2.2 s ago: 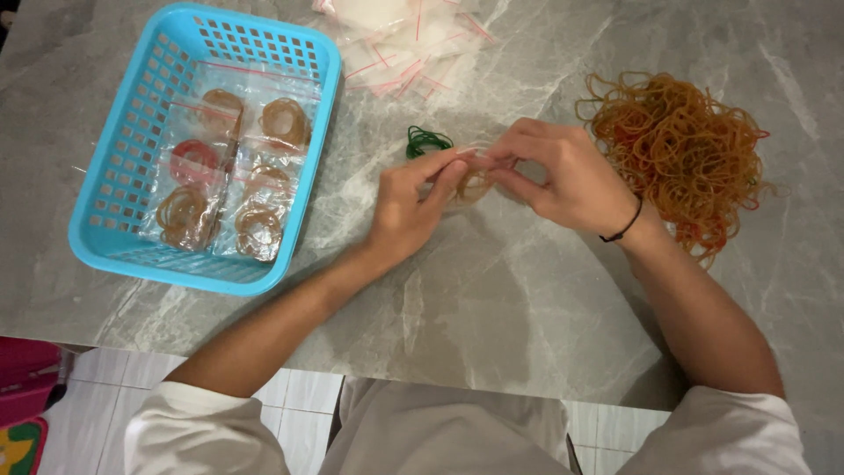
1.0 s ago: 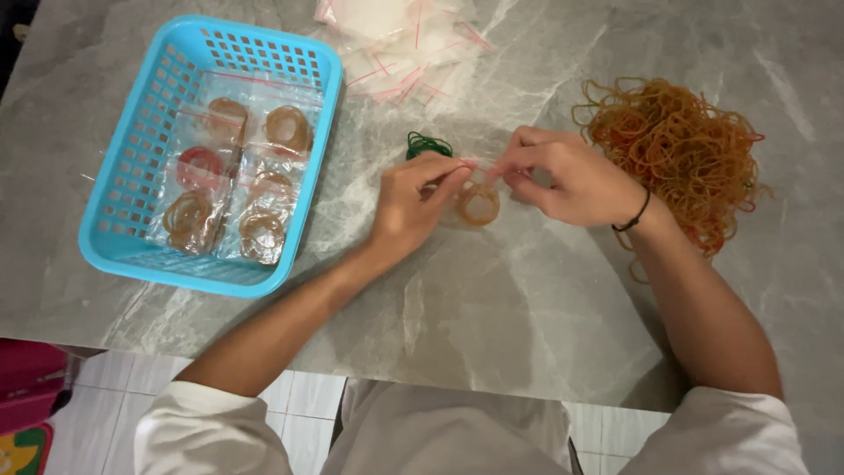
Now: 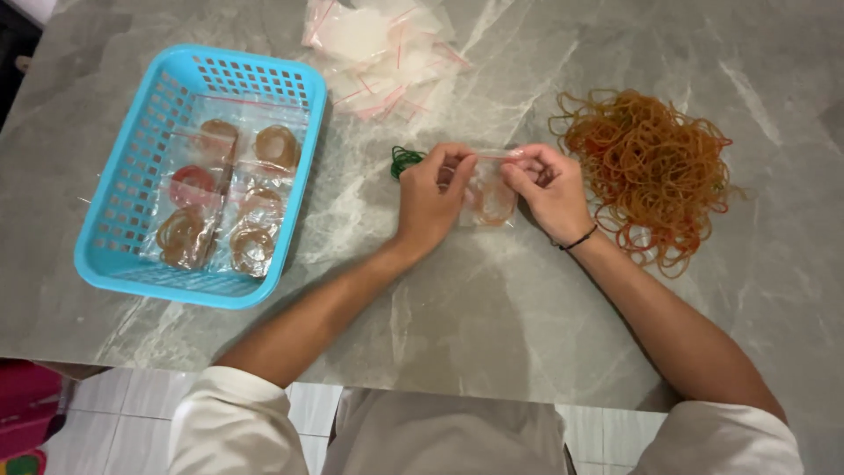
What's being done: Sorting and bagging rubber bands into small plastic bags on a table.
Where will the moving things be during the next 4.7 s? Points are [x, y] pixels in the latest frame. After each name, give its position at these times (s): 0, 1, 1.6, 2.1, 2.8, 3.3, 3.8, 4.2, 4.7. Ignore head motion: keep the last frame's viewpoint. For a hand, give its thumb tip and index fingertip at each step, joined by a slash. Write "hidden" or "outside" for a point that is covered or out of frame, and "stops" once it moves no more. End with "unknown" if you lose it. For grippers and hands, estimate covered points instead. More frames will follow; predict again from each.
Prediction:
small zip bag of tan rubber bands: [489, 191] [497, 198] [496, 208] [489, 203] [488, 189] [471, 189] [255, 152] [181, 135] [204, 151]
left hand: [471, 156]/[472, 157] [480, 168]/[478, 169] [487, 175]/[487, 175] [477, 166]/[480, 168] [481, 165]/[482, 163] [484, 172]/[486, 165] [290, 104]/[288, 81] [162, 104]/[143, 99] [226, 150]/[218, 148]
right hand: [504, 168]/[508, 152] [506, 170]/[507, 163] [495, 178]/[497, 171] [501, 170]/[503, 169] [494, 175]/[499, 166] [512, 159]/[511, 156] [528, 166]/[515, 166] [518, 164]/[506, 167] [519, 166]/[509, 168]

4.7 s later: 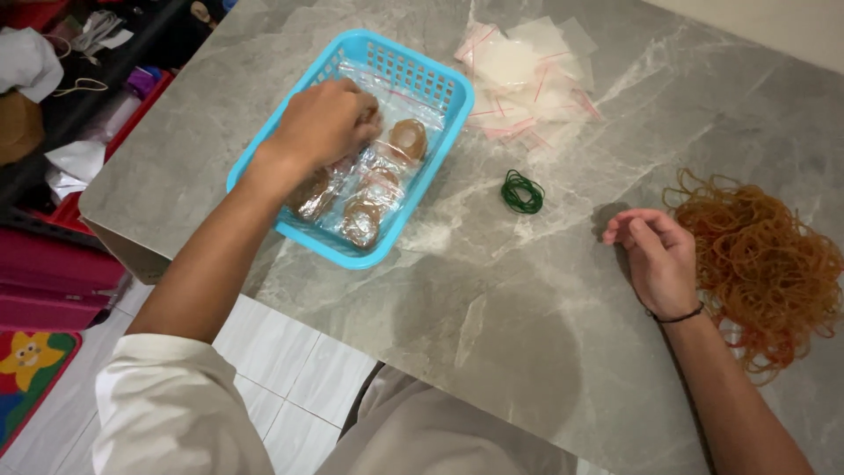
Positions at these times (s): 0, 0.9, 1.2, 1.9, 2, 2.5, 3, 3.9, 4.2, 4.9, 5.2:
small zip bag of tan rubber bands: [369, 121] [377, 104] stops
pile of empty zip bags: [527, 80] [527, 80] [527, 80] [522, 65] [521, 67] [527, 74] [532, 73] [526, 86] [519, 80] [560, 139] [569, 122]
left hand: [372, 126]/[364, 122] [555, 253]/[552, 254] [563, 257]/[562, 255] [586, 254]/[581, 264] [586, 261]/[580, 262] [578, 256]/[574, 264] [583, 270]/[579, 265] [586, 256]/[578, 263] [582, 259]/[574, 258] [575, 169]/[530, 100] [563, 152]/[533, 90]
right hand: [632, 222]/[620, 221] [577, 231]/[577, 223] [613, 217]/[613, 209] [535, 93]/[527, 69] [539, 91]/[522, 68] [555, 107]/[554, 120] [552, 93]/[552, 76] [538, 32]/[546, 13] [495, 55]/[517, 28] [579, 87]/[604, 58] [578, 134]/[615, 63]

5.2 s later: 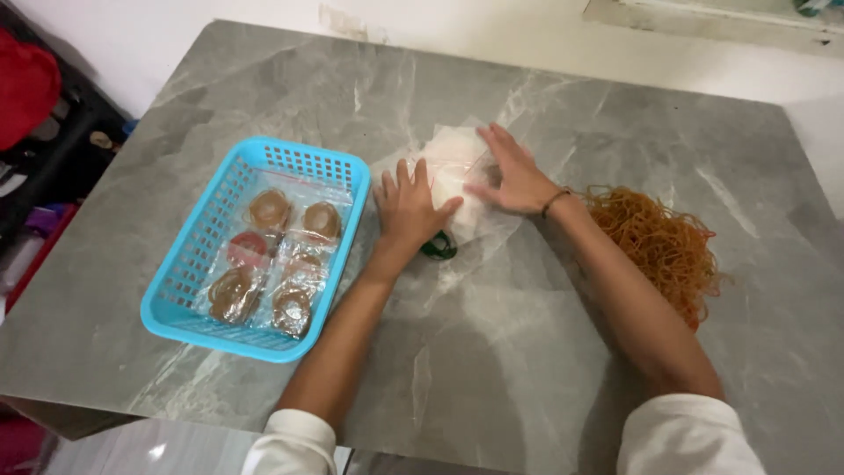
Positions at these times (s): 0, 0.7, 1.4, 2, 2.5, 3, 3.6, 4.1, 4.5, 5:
clear zip bag with red seal: hidden hidden [476, 208] [486, 258] [493, 267] [474, 255] [469, 256] [474, 254] [472, 268] [474, 271]
left hand: [460, 204]/[421, 160] [444, 170]/[423, 151] [473, 200]/[477, 188] [486, 254]/[478, 253] [494, 268]/[487, 261] [465, 235]/[458, 224] [464, 234]/[451, 221] [448, 222]/[449, 208] [496, 304]/[487, 249] [495, 296]/[486, 245]
right hand: [464, 189]/[477, 127] [462, 208]/[465, 165] [471, 209]/[479, 209] [489, 257]/[491, 249] [497, 258]/[493, 249] [493, 260]/[505, 238] [497, 259]/[494, 257] [513, 248]/[502, 247] [494, 259]/[491, 255] [488, 271]/[492, 250]

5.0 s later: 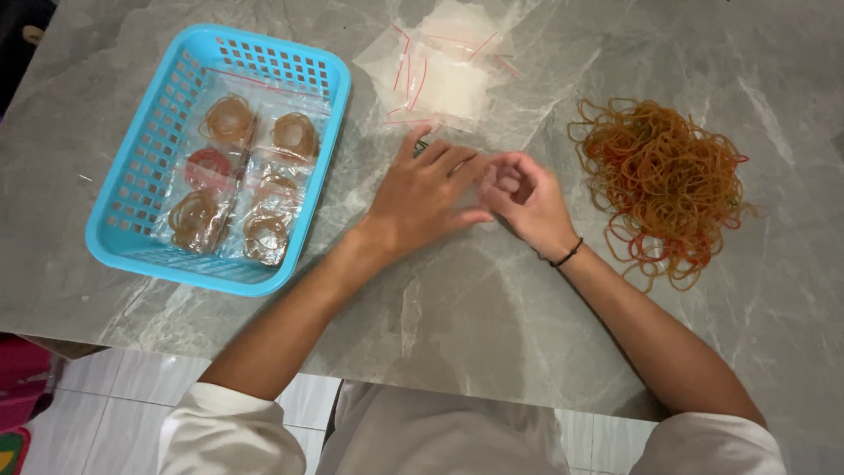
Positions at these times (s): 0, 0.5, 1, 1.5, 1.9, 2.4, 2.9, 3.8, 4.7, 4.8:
clear zip bag with red seal: [470, 193] [466, 183] [453, 154] [442, 136] [446, 141] [461, 189] [457, 186] [449, 180] stops
bunch of green rubber bands: [421, 148] [421, 148] [436, 161] [450, 173] [461, 182] [521, 164] [518, 164] [511, 158] stops
left hand: [493, 221]/[485, 161] [487, 197]/[481, 155] [478, 168]/[464, 118] [469, 143]/[451, 91] [478, 152]/[461, 103] [482, 214]/[482, 165] [483, 210]/[478, 157] [469, 208]/[466, 155] stops
right hand: [486, 192]/[492, 168] [476, 200]/[475, 188] [481, 180]/[479, 163] [446, 159]/[444, 152] [467, 161]/[481, 165] [532, 163]/[535, 153] [525, 157]/[534, 155] [495, 221]/[497, 206] [501, 215]/[503, 198] [501, 215]/[501, 203]

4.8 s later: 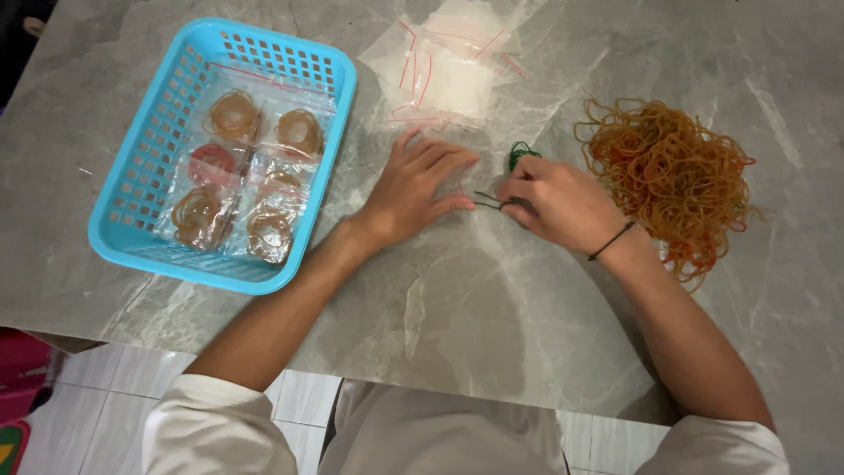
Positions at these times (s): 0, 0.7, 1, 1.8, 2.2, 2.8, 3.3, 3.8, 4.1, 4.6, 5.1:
single green rubber band: [491, 201] [494, 189] [475, 189] [454, 188] [450, 184] stops
single green rubber band: hidden hidden hidden hidden hidden hidden [545, 162] [515, 163] [493, 183] [482, 188] [486, 194]
right hand: [507, 215]/[507, 203] [519, 191]/[529, 184] [496, 192]/[507, 186] [491, 184]/[478, 174] [502, 185]/[476, 172] [547, 180]/[544, 174] [561, 149]/[560, 148] [535, 164]/[530, 159] [513, 195]/[510, 198] [497, 196]/[499, 181] [488, 215]/[483, 185]

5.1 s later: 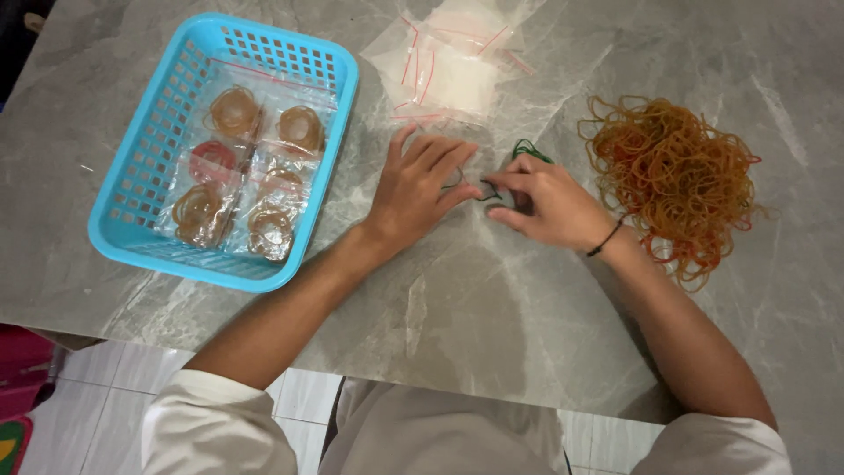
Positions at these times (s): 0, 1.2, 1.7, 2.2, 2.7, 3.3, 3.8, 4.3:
single green rubber band: [488, 191] [475, 199] [494, 175] [487, 169] [472, 177] [459, 184] hidden hidden
right hand: [490, 212]/[485, 182] [489, 202]/[489, 192] [512, 171]/[516, 168] [501, 168]/[505, 163] [486, 176]/[491, 172] [476, 184]/[472, 176] [482, 200]/[465, 185] [490, 199]/[463, 185]

